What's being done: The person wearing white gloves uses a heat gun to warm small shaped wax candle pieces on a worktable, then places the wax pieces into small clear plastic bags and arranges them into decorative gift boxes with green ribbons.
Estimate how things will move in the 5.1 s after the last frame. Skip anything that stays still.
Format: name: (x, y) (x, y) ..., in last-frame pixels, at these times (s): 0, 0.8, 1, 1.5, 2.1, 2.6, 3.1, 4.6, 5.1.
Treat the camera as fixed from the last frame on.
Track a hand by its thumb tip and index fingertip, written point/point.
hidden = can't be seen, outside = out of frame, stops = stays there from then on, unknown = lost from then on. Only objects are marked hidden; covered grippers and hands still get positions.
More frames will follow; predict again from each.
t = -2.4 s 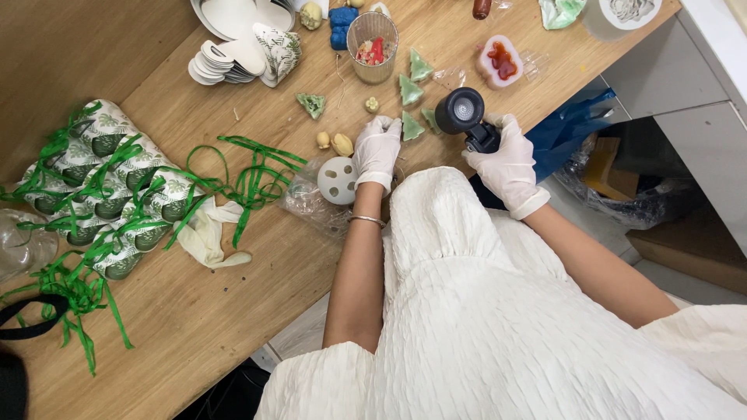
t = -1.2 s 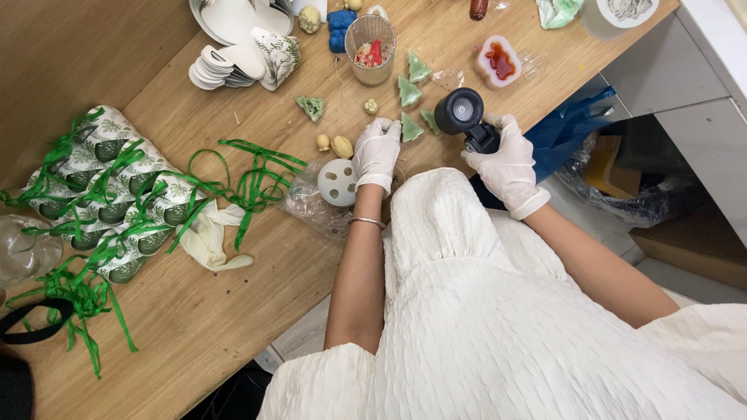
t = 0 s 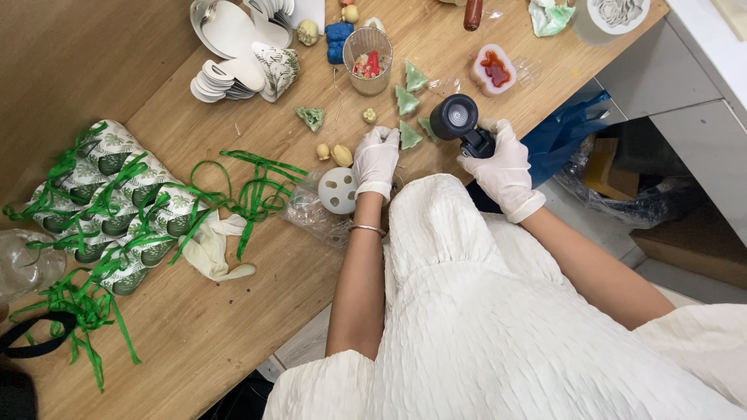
dark handheld heat gun: (463, 125) (447, 76) (456, 79) (528, 145) (590, 116) (601, 65) (582, 39) (552, 55) (552, 55)
left hand: (397, 129)/(391, 137) (398, 133)/(392, 140) (400, 131)/(394, 138) (396, 130)/(390, 139) (391, 143)/(386, 150) (388, 203)/(367, 195) (427, 240)/(399, 229) (491, 328)/(467, 312) (302, 329)/(291, 327)
right hand: (460, 157)/(482, 127) (448, 111)/(471, 72) (458, 116)/(477, 82) (508, 165)/(518, 147) (575, 137)/(581, 118) (597, 84)/(595, 63) (577, 67)/(580, 58) (374, 301)/(342, 194) (369, 224)/(361, 212)

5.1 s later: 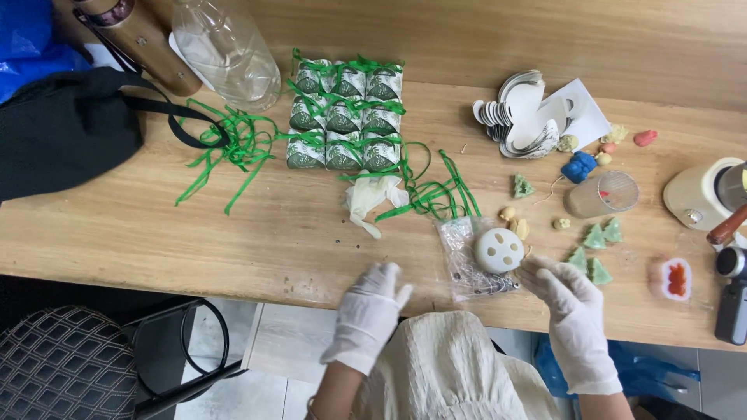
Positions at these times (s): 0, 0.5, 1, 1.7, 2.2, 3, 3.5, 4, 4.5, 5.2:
clear bag of metal wick tabs: (472, 261) (472, 261) (457, 244) (281, 232) (300, 220) stops
round white mold with holes: (500, 250) (486, 238) (487, 243) (474, 246) (468, 232) (487, 227) (502, 224) stops
green and white patterned gift box: (382, 153) (382, 153) (382, 153) (382, 153) (366, 145) (434, 223) (429, 229) (434, 236) (430, 230) (428, 202)
green ribbon: (382, 141) (382, 141) (382, 141) (382, 141) (368, 135) (436, 211) (428, 213) (434, 215) (428, 211) (450, 207)
left hand: (408, 290)/(400, 280) (431, 258)/(412, 245) (450, 264)/(441, 262) (276, 254)/(271, 251) (356, 151)/(345, 130) (431, 220)/(435, 215) (432, 235)/(424, 222) (438, 230)/(433, 226) (423, 221)/(411, 220) (429, 227)/(416, 227)
right hand: (550, 269)/(541, 256) (476, 266)/(478, 250) (488, 275)/(483, 216) (470, 278)/(460, 222) (478, 255)/(485, 227) (448, 226)/(462, 202) (491, 172)/(497, 153) (443, 222)/(451, 224) (443, 222)/(443, 220) (481, 186)/(474, 186)

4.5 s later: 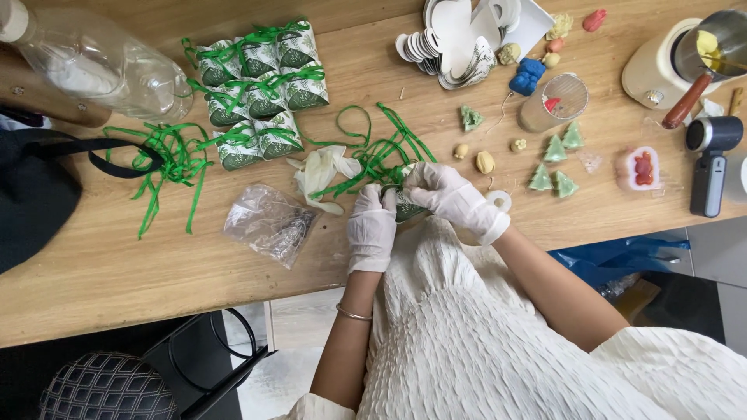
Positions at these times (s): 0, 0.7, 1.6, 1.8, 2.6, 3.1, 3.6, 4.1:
green and white patterned gift box: (404, 196) (394, 168) (389, 203) (390, 206) (396, 198) (406, 211) (408, 207) hidden
green ribbon: (396, 178) (409, 178) (380, 123) stops
left hand: (393, 192)/(381, 194) (400, 197)/(387, 200) (378, 218)/(362, 202) (380, 210)/(368, 199) (395, 217)/(383, 213) (400, 195)/(379, 186) (413, 211)/(366, 196) (392, 199)/(379, 179)
right hand: (411, 190)/(411, 188) (432, 152)/(425, 154) (403, 187)/(399, 164) (397, 200)/(398, 195) (395, 215)/(398, 176) (426, 183)/(421, 173) (432, 175)/(427, 167) (428, 182)/(408, 171)

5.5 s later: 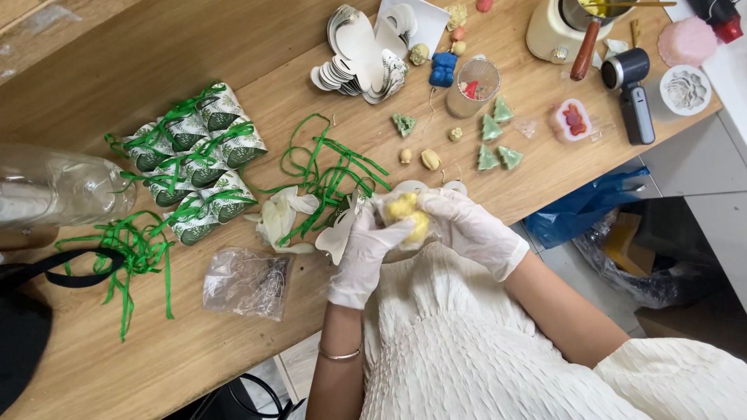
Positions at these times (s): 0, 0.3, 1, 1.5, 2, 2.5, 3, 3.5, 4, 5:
yellow bear-shaped wax candle: (407, 217) (418, 204) (456, 209) (413, 233) (396, 230) (386, 198) (391, 213) (419, 208) (443, 156) (432, 126)
small clear plastic bag: (403, 222) (412, 208) (459, 226) (423, 241) (400, 236) (407, 202) (398, 214) (355, 211) (351, 255) (328, 245)
left hand: (410, 225)/(407, 202) (423, 208)/(397, 194) (433, 220)/(414, 182) (425, 232)/(419, 218) (398, 224)/(390, 210) (373, 198)/(357, 178) (372, 198)/(365, 193) (327, 207)/(321, 198) (308, 250)/(313, 250) (308, 263)/(269, 242)
right hand: (423, 206)/(401, 196) (439, 220)/(429, 179) (487, 185)/(467, 177) (440, 220)/(442, 213) (433, 228)/(441, 217) (449, 187)/(423, 185) (427, 187)/(386, 186) (437, 175)/(405, 185) (458, 133)/(432, 147) (421, 138)/(437, 118)

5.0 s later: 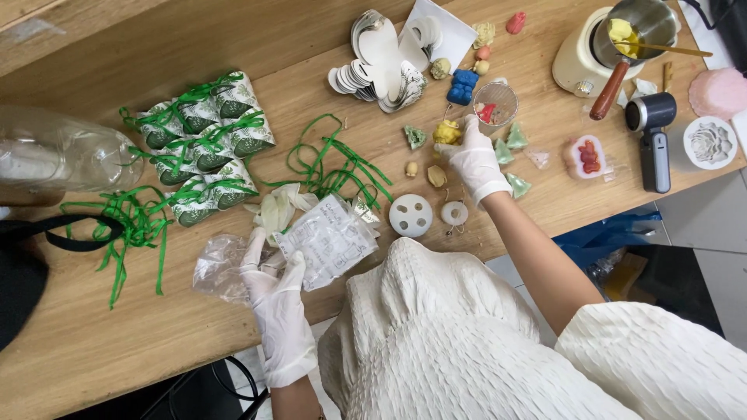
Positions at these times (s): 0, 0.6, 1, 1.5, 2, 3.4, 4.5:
yellow bear-shaped wax candle: (448, 134) (437, 157) stops
small clear plastic bag: (327, 240) (292, 252) (251, 269) (294, 211) (308, 214) stops
green and white patterned gift box: (250, 134) (250, 134) (250, 134) (250, 134) (252, 143) (372, 237) (369, 268)
left hand: (304, 256)/(268, 230) (267, 287)/(259, 255) (238, 298)/(213, 270) (274, 233)/(225, 202) (236, 152)/(210, 120) (340, 264)/(342, 210) (355, 268)/(361, 240)
right hand: (435, 145)/(454, 127) (438, 133)/(450, 130) (450, 136)/(453, 124) (450, 142)/(448, 139) (431, 201)/(426, 191) (401, 228)/(386, 176) (380, 256)/(377, 244)

